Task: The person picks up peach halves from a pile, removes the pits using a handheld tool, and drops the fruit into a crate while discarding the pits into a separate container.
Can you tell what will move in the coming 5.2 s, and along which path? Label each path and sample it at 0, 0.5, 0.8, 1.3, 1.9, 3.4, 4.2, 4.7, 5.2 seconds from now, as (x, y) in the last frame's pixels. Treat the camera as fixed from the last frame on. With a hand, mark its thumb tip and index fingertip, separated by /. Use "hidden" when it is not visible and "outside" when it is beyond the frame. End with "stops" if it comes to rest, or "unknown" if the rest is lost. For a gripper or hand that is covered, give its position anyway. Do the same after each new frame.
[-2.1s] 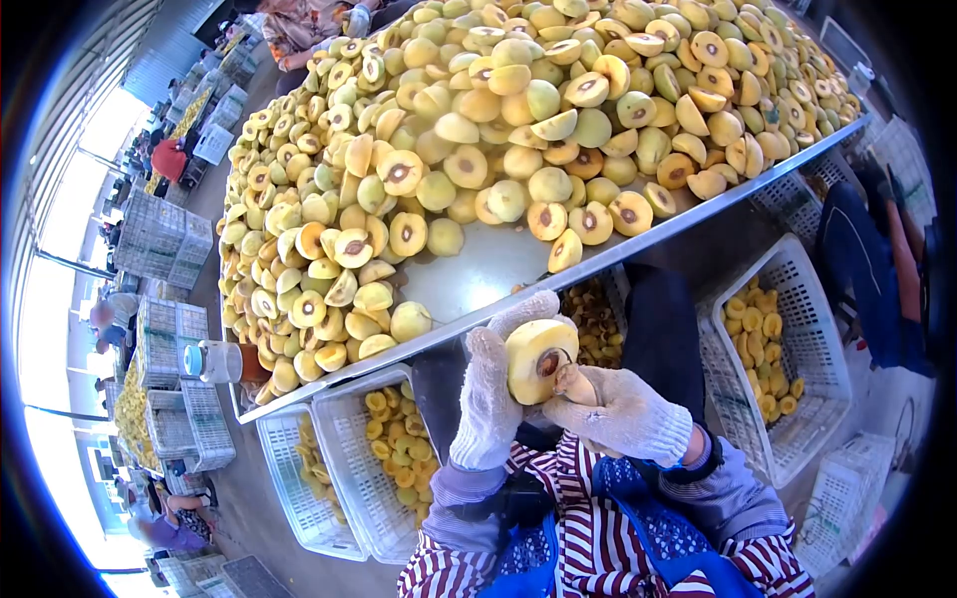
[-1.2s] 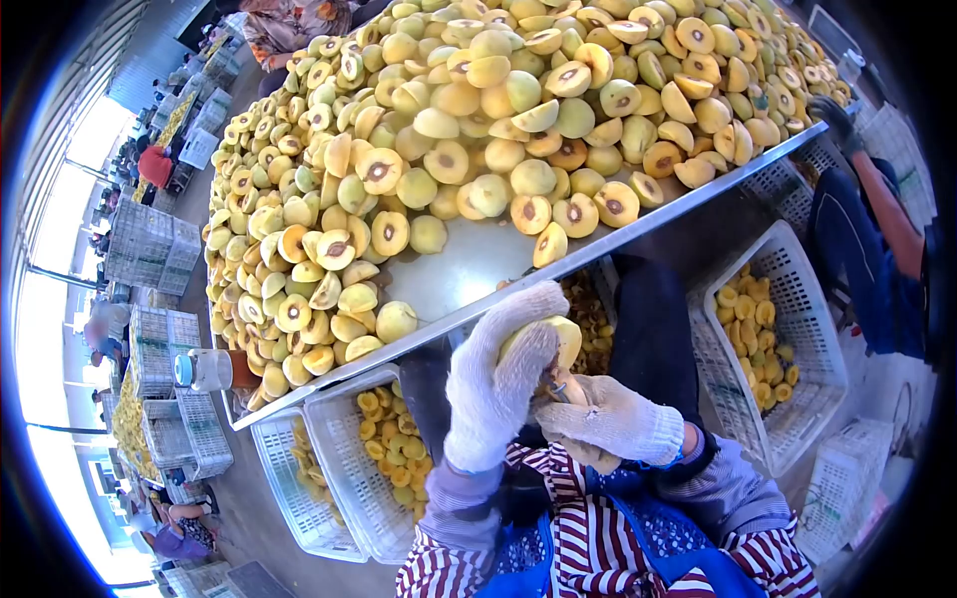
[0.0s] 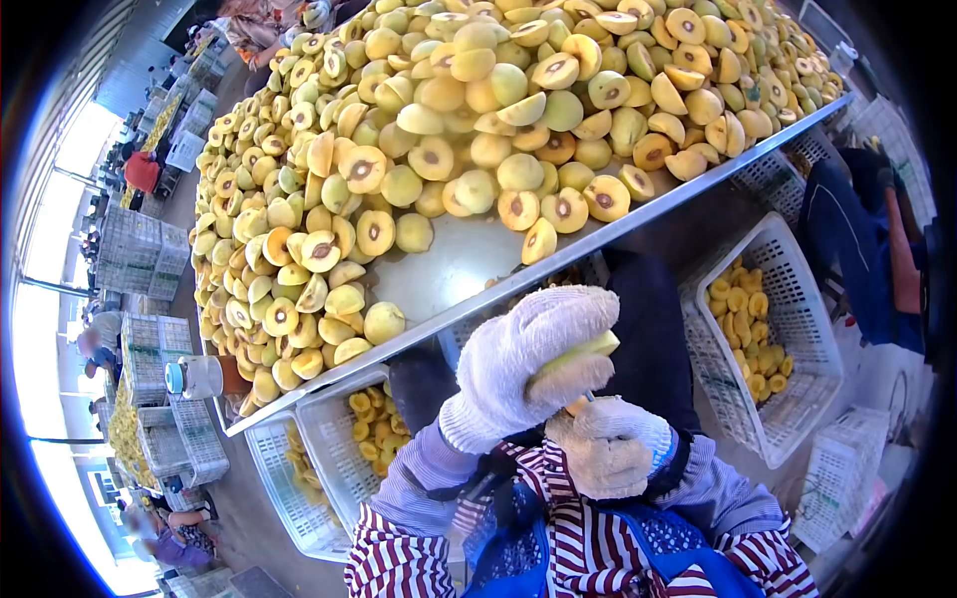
wooden-handled pitting tool: (579, 404) (576, 413) (563, 394) (521, 335) (494, 242) (486, 251) (493, 246) stops
yellow peach half: (580, 356) (538, 350) (342, 385) hidden hidden hidden hidden hidden hidden
peach pit with attached flesh: hidden (574, 382) (562, 365) hidden hidden hidden hidden hidden hidden
maroon cloth: hidden hidden hidden hidden hidden hidden (766, 230) (782, 308) (786, 320)
left hand: (604, 367)/(602, 310) (485, 311)/(545, 291) (345, 383)/(326, 375) (537, 365)/(521, 327) (513, 258)/(493, 269) (504, 263)/(495, 246) (510, 256)/(501, 254) (511, 252)/(489, 261) (518, 252)/(503, 257)
right hand: (574, 403)/(590, 429) (586, 444)/(585, 470) (551, 429)/(562, 451) (514, 379)/(521, 321) (683, 217)/(675, 225) (657, 191)/(665, 191) (790, 231)/(775, 222) (862, 488)/(854, 486) (824, 509)/(778, 532)

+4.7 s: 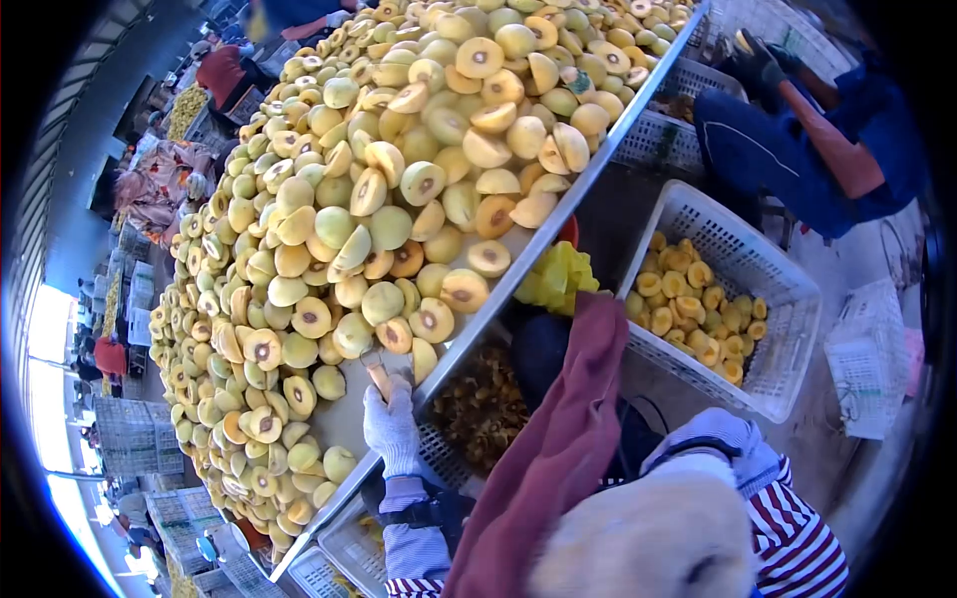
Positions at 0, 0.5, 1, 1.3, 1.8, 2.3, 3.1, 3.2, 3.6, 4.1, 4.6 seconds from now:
wooden-handled pitting tool: (380, 380) (379, 382) (381, 384) (380, 381) (381, 383) (383, 388) (385, 392) (385, 391) (385, 388) (382, 393) (504, 411)
maroon cloth: (550, 448) (599, 427) (532, 440) (540, 409) (551, 303) hidden hidden hidden hidden hidden hidden
left hand: (394, 383)/(384, 394) (400, 381)/(394, 387) (399, 384)/(393, 386) (399, 384)/(392, 389) (399, 387)/(391, 385) (405, 391)/(387, 377) (399, 396)/(390, 374) (399, 395)/(391, 374) (401, 394)/(391, 376) (406, 395)/(396, 378) (401, 317)/(382, 288)
right hand: outside outside outside (575, 418)/(564, 380) (592, 282)/(596, 266) (536, 255)/(539, 251) (554, 273)/(549, 261) (540, 263)/(539, 254) (545, 270)/(544, 264) (517, 402)/(503, 364) (519, 431)/(502, 411)

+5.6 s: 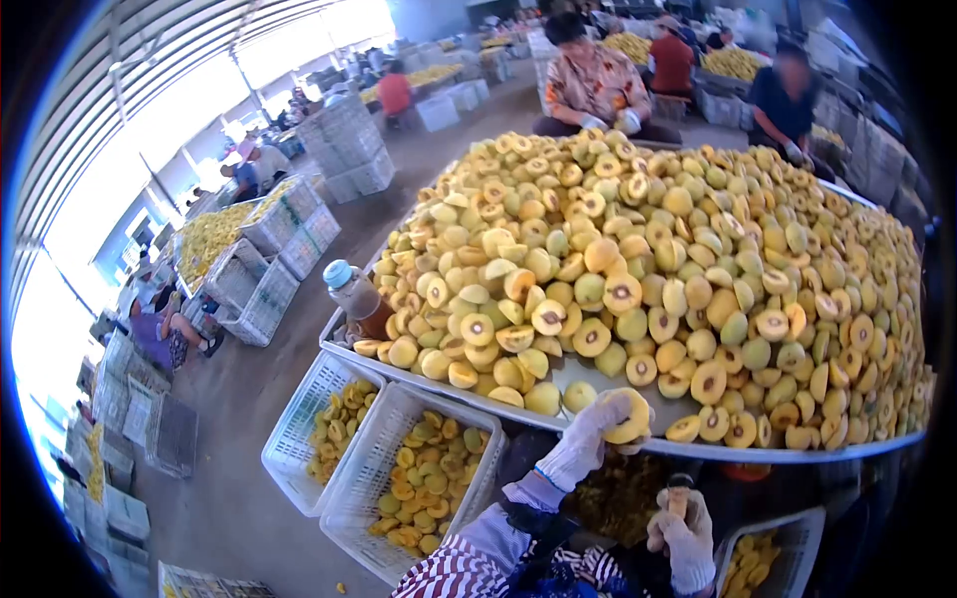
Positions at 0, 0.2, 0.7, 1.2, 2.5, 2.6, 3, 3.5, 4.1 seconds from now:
wooden-handled pitting tool: (677, 502) (648, 497) (631, 497) (621, 505) (618, 528) (616, 531) (636, 518) (619, 512) (667, 475)
yellow peach half: (627, 417) (620, 430) (620, 466) (624, 481) (607, 510) (606, 503) hidden hidden hidden
small orange peach half: hidden (639, 421) (631, 421) (631, 421) (631, 421) (631, 421) (631, 421) (636, 438) (644, 468)
left hand: (623, 401)/(639, 399) (608, 411)/(629, 400) (599, 441)/(629, 429) (603, 472)/(627, 444) (612, 492)/(627, 480) (609, 451)/(638, 477) (481, 421)/(474, 407) (653, 427)/(641, 413) (644, 454)/(660, 428)
right hand: (665, 515)/(666, 498) (634, 514)/(643, 493) (617, 510)/(632, 492) (603, 520)/(610, 515) (629, 525)/(609, 517) (622, 533)/(604, 525) (648, 515)/(634, 539) (634, 500)/(608, 534) (663, 497)/(670, 465)

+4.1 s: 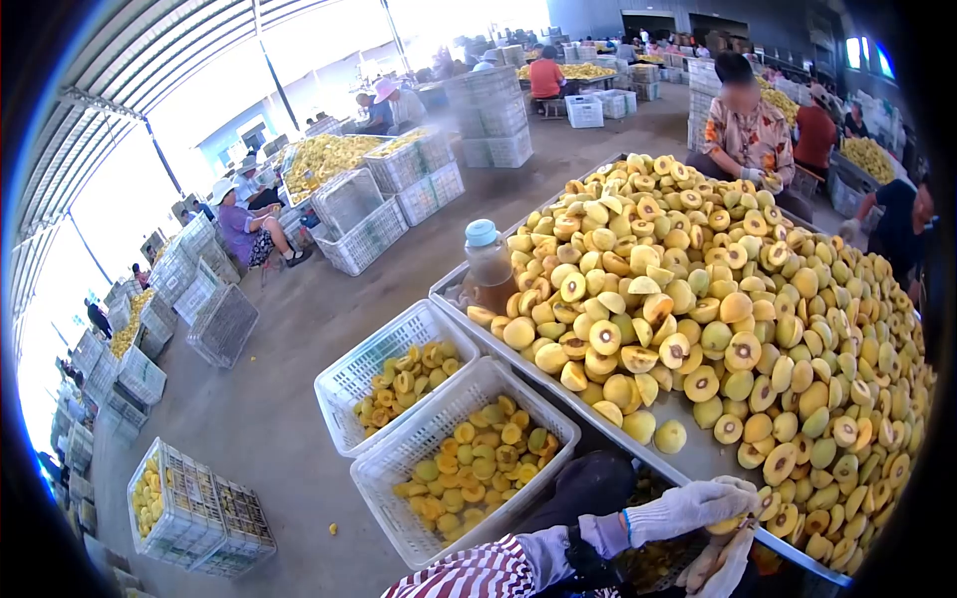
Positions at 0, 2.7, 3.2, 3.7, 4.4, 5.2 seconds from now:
wooden-handled pitting tool: (733, 535) hidden hidden (662, 532) (670, 535) (708, 530)
golden peach half: hidden hidden (630, 436) (635, 441) (680, 499) (677, 511)

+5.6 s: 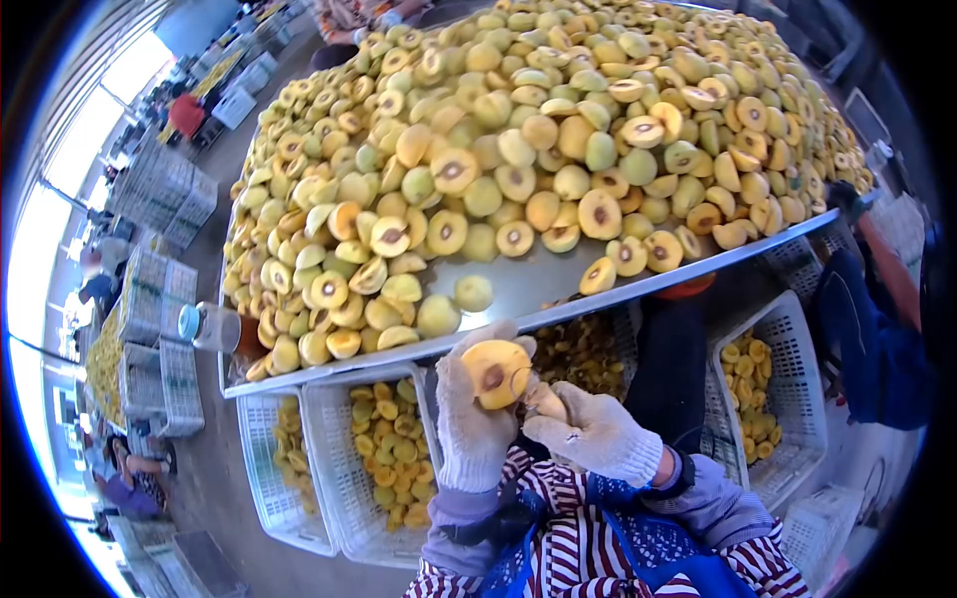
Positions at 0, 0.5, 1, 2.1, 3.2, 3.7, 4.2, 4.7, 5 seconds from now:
wooden-handled pitting tool: (541, 398) (535, 409) (555, 444) (565, 395) (606, 322) (617, 351) (621, 348) (613, 358) (601, 361)
golden peach half: (495, 372) (513, 383) hidden hidden hidden hidden hidden hidden hidden
greenish-yellow peach half: (473, 293) (473, 293) (473, 293) hidden (538, 374) (557, 380) (571, 363) (569, 376) (572, 383)
left hand: (440, 363)/(495, 331) (466, 382)/(495, 333) (536, 403)/(562, 377) (485, 292)/(475, 272) (558, 382)/(529, 334) (580, 386)/(550, 342) (588, 371)/(563, 333) (586, 381)/(563, 344) (587, 385)/(571, 354)
right hand: (526, 429)/(543, 418) (516, 439)/(531, 422) (552, 463)/(557, 497) (563, 408)/(564, 440) (587, 338)/(590, 308) (589, 358)/(595, 347) (593, 357)/(598, 346) (589, 371)/(593, 355) (580, 380)/(593, 366)

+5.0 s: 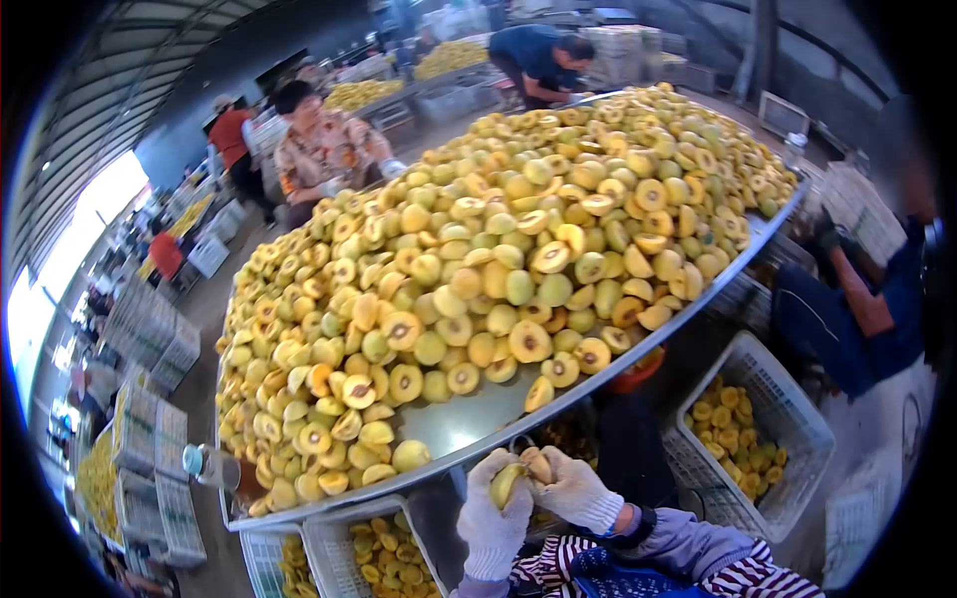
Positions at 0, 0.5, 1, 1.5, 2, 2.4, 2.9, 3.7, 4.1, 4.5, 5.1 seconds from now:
wooden-handled pitting tool: (535, 462) (533, 481) (514, 500) (534, 475) (514, 506) (515, 501) (519, 505) (531, 522) (523, 507) (530, 527) (524, 505)
greenish-yellow peach half: (507, 483) (479, 476) (473, 483) (483, 486) (466, 482) (472, 476) (481, 479) (494, 486) (506, 474) (496, 475) (359, 508)
peach pit with attached flesh: hidden (477, 480) (479, 490) (476, 489) (473, 487) (487, 485) (490, 487) hidden hidden (515, 511) (512, 492)
left hand: (521, 482)/(502, 461) (452, 469)/(471, 448) (445, 482)/(465, 450) (496, 485)/(479, 452) (435, 480)/(459, 452) (458, 490)/(468, 455) (444, 485)/(467, 446) (515, 489)/(524, 459) (481, 465)/(526, 450) (467, 451)/(508, 445) (371, 503)/(353, 493)
right hand: (519, 480)/(532, 467) (517, 502)/(531, 481) (501, 524)/(515, 498) (513, 500)/(512, 491) (499, 527)/(507, 504) (499, 523)/(504, 513) (497, 526)/(505, 526) (527, 537)/(529, 556) (531, 528)/(533, 548) (545, 529)/(538, 551) (517, 530)/(528, 534)

